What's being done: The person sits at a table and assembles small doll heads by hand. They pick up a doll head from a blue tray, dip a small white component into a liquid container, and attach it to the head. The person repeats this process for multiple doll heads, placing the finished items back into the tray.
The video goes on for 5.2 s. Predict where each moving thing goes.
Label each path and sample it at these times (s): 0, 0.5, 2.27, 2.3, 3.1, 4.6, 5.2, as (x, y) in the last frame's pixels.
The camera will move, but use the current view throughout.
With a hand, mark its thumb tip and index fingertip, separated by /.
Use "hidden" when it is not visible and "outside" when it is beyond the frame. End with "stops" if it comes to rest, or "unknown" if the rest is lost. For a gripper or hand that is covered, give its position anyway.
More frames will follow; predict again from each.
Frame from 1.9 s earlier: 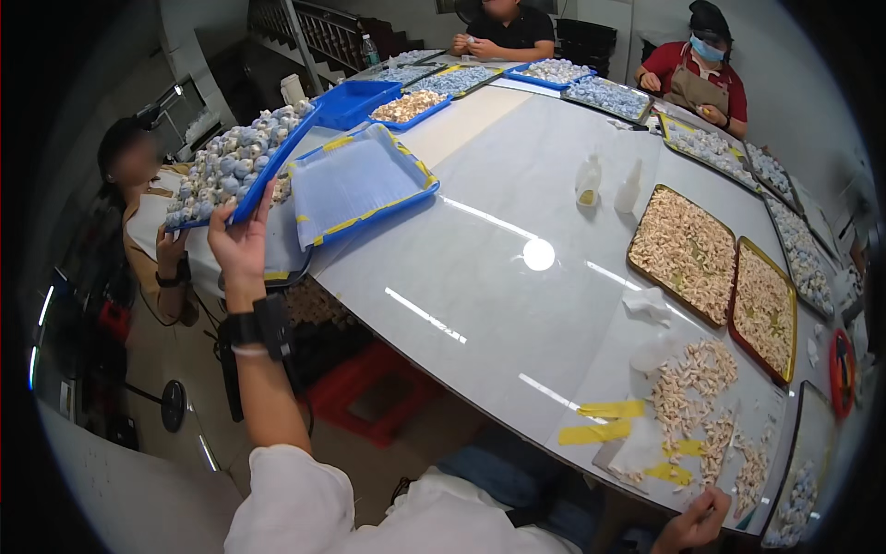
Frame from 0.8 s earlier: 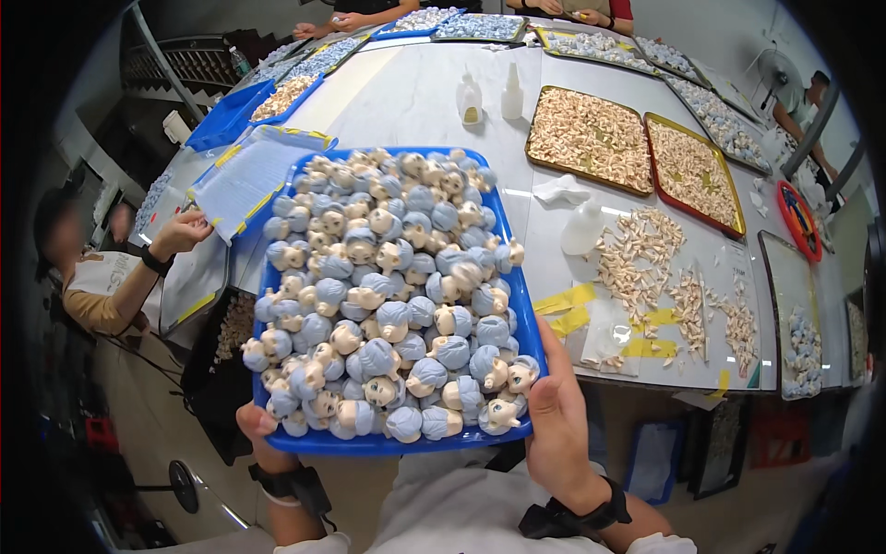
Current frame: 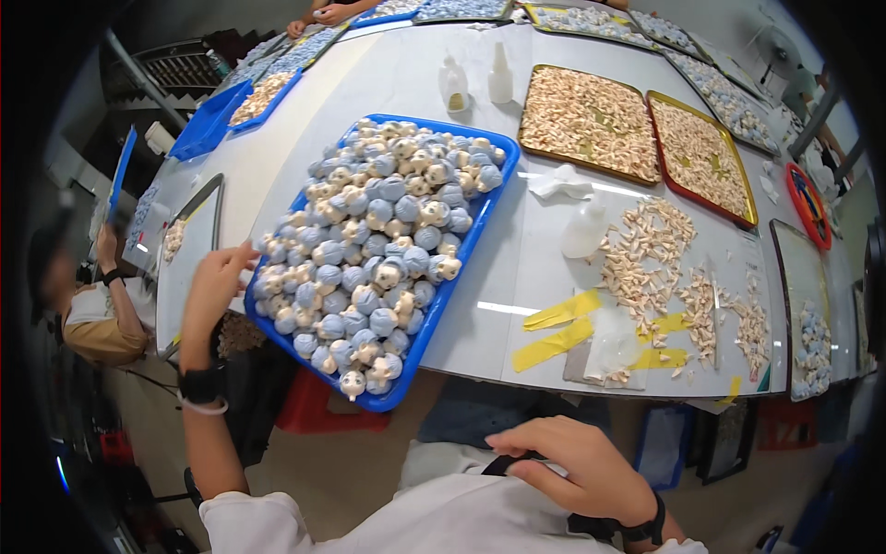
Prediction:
blue tray of doll heads: (377, 249) (400, 228) stops
blue-haired doll head: hidden hidden (564, 376) (563, 374) (559, 378) (569, 366) (611, 407)
small white doll ear: hidden hidden hidden hidden (705, 370) (638, 359) hidden
left hand: (247, 246)/(254, 267) (355, 344)/(360, 291) (572, 396)/(555, 352) (569, 396)/(554, 350) (569, 408)/(560, 363) (571, 398)/(572, 354) (600, 424)/(603, 394)
right hand: (517, 470)/(500, 438) (654, 440)/(646, 429) (772, 316)/(775, 309) (775, 320)/(778, 313) (705, 374)/(715, 366) (654, 358)/(654, 341) (611, 417)/(619, 417)

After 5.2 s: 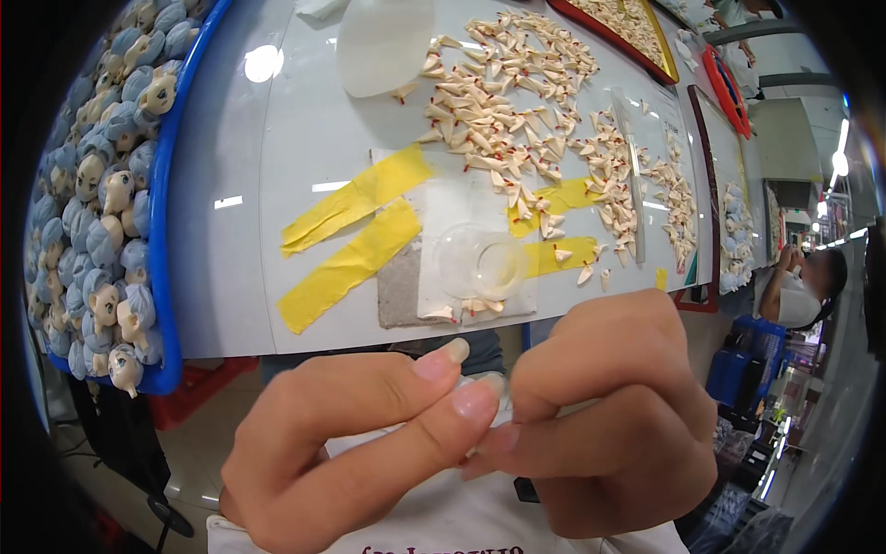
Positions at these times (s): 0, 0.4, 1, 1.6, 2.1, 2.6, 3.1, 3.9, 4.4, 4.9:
blue-haired doll head: (482, 402) (487, 427) (287, 342) (331, 364) (342, 364) (385, 381) (436, 407) (736, 236) hidden hidden
small white doll ear: hidden hidden hidden hidden (556, 259) (511, 364) (461, 405) hidden hidden hidden
left hand: (468, 421)/(458, 396) (510, 443)/(492, 388) (352, 399)/(243, 287) (380, 427)/(313, 343) (391, 443)/(327, 339) (425, 471)/(367, 328) (471, 475)/(420, 358) unknown
right hand: (486, 400)/(504, 443) (511, 397)/(561, 419) (625, 211)/(628, 192) (703, 222)/(703, 187) (566, 277)/(595, 253) (516, 363)/(543, 357) (477, 399)/(503, 403) (735, 252)/(737, 233) (685, 200)/(686, 188) (721, 203)/(722, 201)

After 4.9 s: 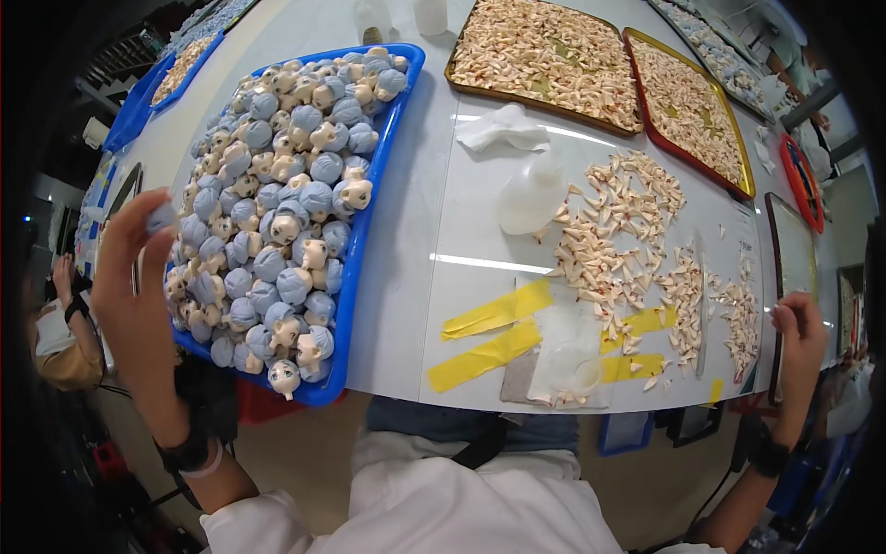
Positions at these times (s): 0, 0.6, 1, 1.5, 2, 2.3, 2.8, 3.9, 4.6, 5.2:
blue-haired doll head: (161, 220) (502, 452) (514, 438) (500, 436) (549, 476) (555, 473) (482, 426) (483, 436) (520, 446) (528, 457)
small white doll ear: hidden (660, 389) (593, 377) (599, 477) (563, 491) (562, 483) (482, 436) hidden hidden (505, 460)
small white doll ear: hidden hidden hidden hidden hidden hidden hidden (589, 369) (547, 458) (547, 456)
left hand: (165, 235)/(161, 207) (522, 493)/(510, 444) (523, 481)/(519, 418) (535, 471)/(527, 426) (545, 508)/(554, 449) (543, 498)/(547, 454) (514, 486)/(467, 386) (515, 497)/(477, 424) (532, 494)/(514, 410) (539, 506)/(523, 420)
right hand: (782, 314)/(784, 312) (671, 385)/(683, 374) (633, 359)/(629, 354) (591, 466)/(619, 459) (579, 477)/(596, 480) (583, 470)/(583, 476) (676, 326)/(680, 311) (615, 370)/(616, 362) (558, 462)/(566, 450) (552, 466)/(581, 441)

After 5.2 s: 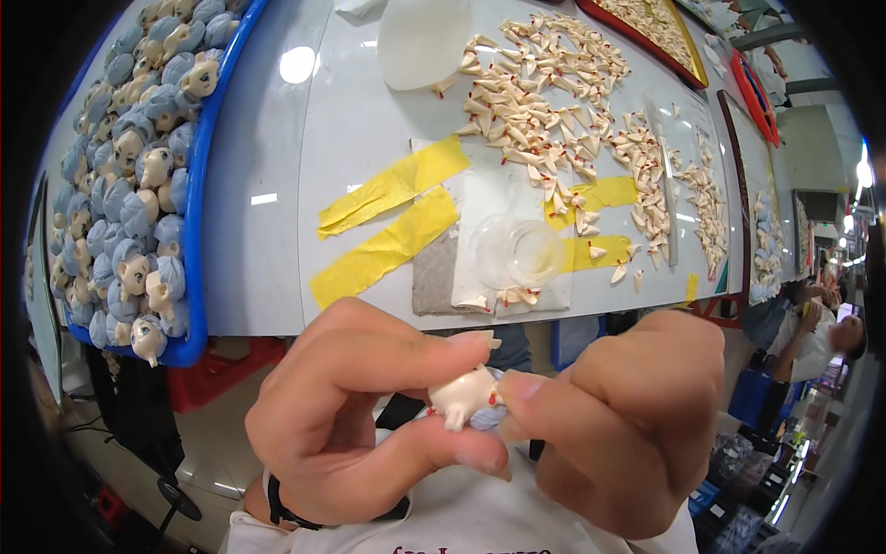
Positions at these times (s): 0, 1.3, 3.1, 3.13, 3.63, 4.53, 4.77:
blue-haired doll head: hidden hidden (355, 376) (352, 379) (337, 360) (330, 335) (337, 356)
small white doll ear: hidden hidden hidden hidden hidden (666, 241) (598, 259)
right hand: (508, 409)/(550, 363) (725, 237)/(727, 218) (711, 215)/(713, 199) (705, 212)/(708, 199) (760, 210)/(756, 191) (679, 239)/(684, 219) (614, 259)/(628, 229)

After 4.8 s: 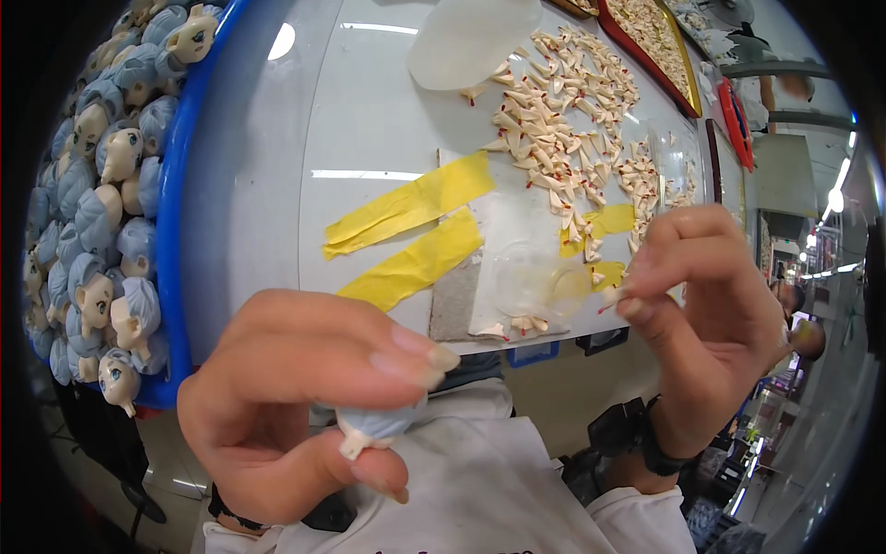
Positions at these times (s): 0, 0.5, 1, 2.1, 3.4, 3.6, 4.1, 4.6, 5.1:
blue-haired doll head: (378, 418) (439, 419) (532, 452) (423, 413) (455, 419) (489, 412) (512, 432) (558, 435) (732, 266)
small white doll ear: (613, 298) (589, 297) (535, 478) (433, 432) (445, 406) (448, 400) (472, 444) hidden hidden
small white doll ear: hidden hidden hidden hidden (572, 277) (559, 279) (537, 419) hidden hidden
left hand: (434, 510)/(369, 387) (491, 486)/(427, 377) (507, 462)/(520, 444) (472, 470)/(407, 372) (481, 487)/(479, 460) (525, 496)/(477, 369) (539, 500)/(471, 377) (544, 440)/(574, 418) unknown
right hand: (625, 297)/(647, 275) (591, 307)/(618, 284) (546, 419)/(585, 461) (607, 203)/(614, 190) (605, 290)/(610, 284) (599, 292)/(604, 287) (531, 407)/(591, 426) (528, 504)/(558, 355) (727, 279)/(733, 263)

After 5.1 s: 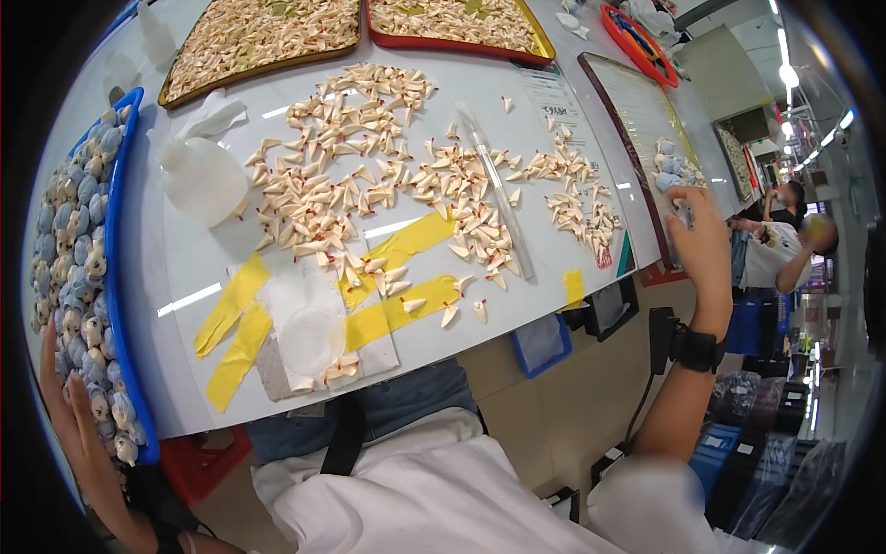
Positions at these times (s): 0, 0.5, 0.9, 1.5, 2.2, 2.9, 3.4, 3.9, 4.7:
blue-haired doll head: hidden hidden (61, 415) (230, 447) (227, 442) (282, 479) (289, 464) (327, 478) (238, 433)
small white doll ear: hidden hidden (644, 204) (629, 235) (339, 332) (390, 395) (400, 476) (333, 490) (244, 455)
left hand: (72, 362)/(55, 324) (59, 374)/(56, 352) unknown
right hand: (677, 215)/(678, 194) (619, 208)/(622, 200) (655, 201)/(644, 187) (629, 234)/(631, 212) (371, 323)/(350, 307) (374, 417)/(418, 366) (397, 504)/(428, 449) (350, 460)/(336, 486) (438, 204)/(424, 180)

